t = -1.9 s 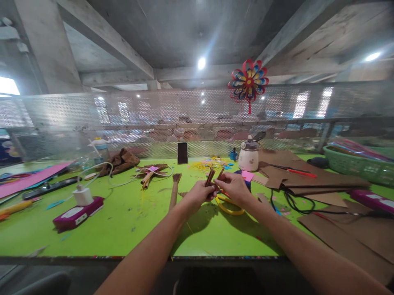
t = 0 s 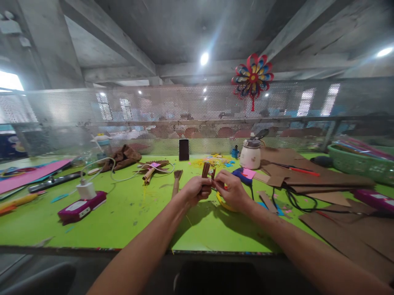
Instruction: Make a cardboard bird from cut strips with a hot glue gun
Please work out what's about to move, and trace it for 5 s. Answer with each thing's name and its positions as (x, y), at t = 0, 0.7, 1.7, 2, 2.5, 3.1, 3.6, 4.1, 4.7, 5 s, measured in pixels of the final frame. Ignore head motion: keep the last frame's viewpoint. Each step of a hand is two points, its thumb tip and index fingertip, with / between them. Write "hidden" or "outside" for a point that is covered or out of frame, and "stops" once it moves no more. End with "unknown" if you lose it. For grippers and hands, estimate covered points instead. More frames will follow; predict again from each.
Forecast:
small brown cardboard piece: (213, 176) (213, 180) (221, 168) (221, 168) (222, 167) (219, 169) stops
left hand: (214, 184)/(208, 184) (215, 182)/(208, 183) (219, 180)/(219, 181) (219, 179)/(218, 182) (218, 177)/(215, 179) (216, 177)/(213, 180) stops
right hand: (215, 182)/(217, 189) (214, 183)/(211, 186) (220, 176)/(215, 175) (220, 173)/(217, 175) (219, 172)/(221, 178) (221, 170)/(220, 177) (222, 175)/(217, 173) stops

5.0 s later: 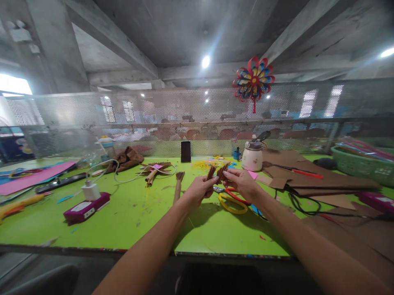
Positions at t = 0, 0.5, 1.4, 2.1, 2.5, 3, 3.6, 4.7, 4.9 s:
pleated brown cardboard strip: (211, 174) (211, 174) (196, 169) (198, 167) (198, 167) (196, 167) (207, 177) stops
small brown cardboard piece: (222, 172) (222, 173) (219, 178) (214, 188) (213, 189) (214, 190) (218, 183) stops
left hand: (220, 178)/(217, 184) (221, 179)/(218, 184) (203, 166)/(205, 173) (202, 166)/(205, 174) (203, 166)/(206, 173) (201, 164)/(205, 172) (218, 181)/(213, 185) (219, 182)/(217, 186) (218, 182)/(216, 186)
right hand: (224, 174)/(220, 176) (224, 175)/(220, 174) (221, 179)/(218, 179) (216, 188)/(212, 190) (215, 190)/(212, 193) (215, 189)/(213, 192) (219, 182)/(217, 182) stops

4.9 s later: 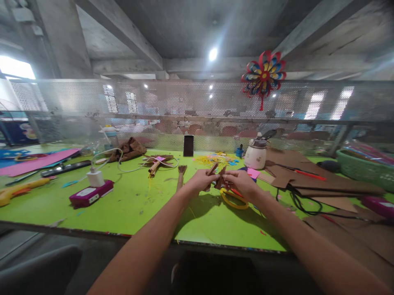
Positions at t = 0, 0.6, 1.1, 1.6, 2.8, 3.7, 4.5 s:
pleated brown cardboard strip: (212, 170) (205, 171) (203, 168) (220, 177) (217, 173) (218, 172) (223, 174)
small brown cardboard piece: (220, 178) (206, 181) (201, 186) hidden (206, 189) stops
left hand: (221, 176)/(219, 180) (208, 176)/(204, 182) (209, 175)/(205, 176) (229, 185)/(228, 190) (219, 170)/(219, 176) (214, 171)/(216, 176) (220, 173)/(221, 173)
right hand: (222, 178)/(219, 179) (221, 178)/(221, 183) (221, 178)/(221, 183) (224, 173)/(220, 176) (226, 169)/(230, 178) (227, 169)/(230, 178) (228, 170)/(228, 172)

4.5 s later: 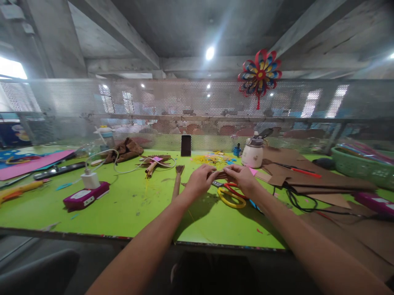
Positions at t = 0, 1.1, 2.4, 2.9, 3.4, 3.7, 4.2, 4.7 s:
left hand: (217, 172)/(218, 172) (212, 167)/(211, 167) (212, 168)/(211, 168) (210, 167)/(210, 167) (211, 170)/(210, 169) (210, 171)/(211, 169) (211, 170)/(212, 170) (198, 155)/(207, 164)
right hand: (225, 170)/(225, 172) (226, 167)/(225, 165) stops

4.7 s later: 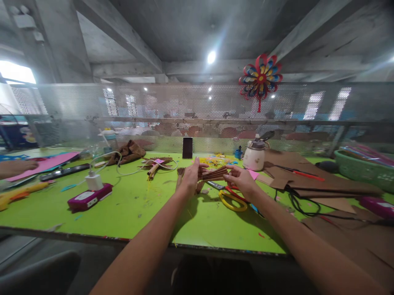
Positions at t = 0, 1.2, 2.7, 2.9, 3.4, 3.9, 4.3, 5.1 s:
pleated brown cardboard strip: (214, 174) (218, 174) (219, 178) (219, 178) (219, 176) (216, 176) (219, 172) (208, 160)
left hand: (199, 158)/(208, 167) (215, 176)/(213, 178) (217, 180)/(219, 183) (216, 180)/(219, 182) (218, 178)/(220, 181) (212, 173)/(212, 177) (217, 172)/(217, 173) (203, 160)/(203, 162)
right hand: (223, 176)/(224, 168) (223, 177)/(222, 172) (226, 175)/(224, 172) (225, 175)/(223, 171) (223, 179)/(223, 167) (222, 180)/(223, 166) (224, 175)/(224, 164) (222, 182)/(219, 183)

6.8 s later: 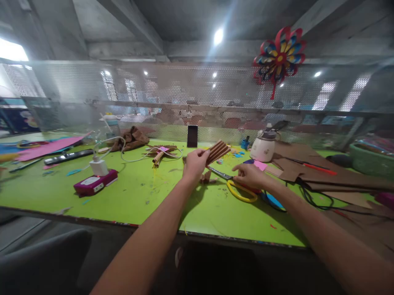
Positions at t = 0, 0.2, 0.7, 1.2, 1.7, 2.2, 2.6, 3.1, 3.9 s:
pleated brown cardboard strip: (217, 152) (215, 151) (214, 152) (202, 144) (211, 146) (215, 145) (215, 146) (215, 145) (211, 145)
yellow and red scissors: (238, 186) (238, 184) (235, 182) (240, 171) (237, 177) stops
left hand: (211, 152)/(212, 154) (209, 151)/(211, 153) (208, 152)/(209, 154) (197, 146)/(199, 148) (207, 146)/(207, 149) (210, 146)/(210, 150) (210, 147)/(211, 149) (209, 145)/(210, 150) (206, 146)/(205, 148)
right hand: (235, 176)/(233, 171) (238, 184)/(232, 174) (236, 185)/(232, 174) (238, 179)/(234, 169) (221, 174)/(226, 168) (223, 174)/(222, 167) stops

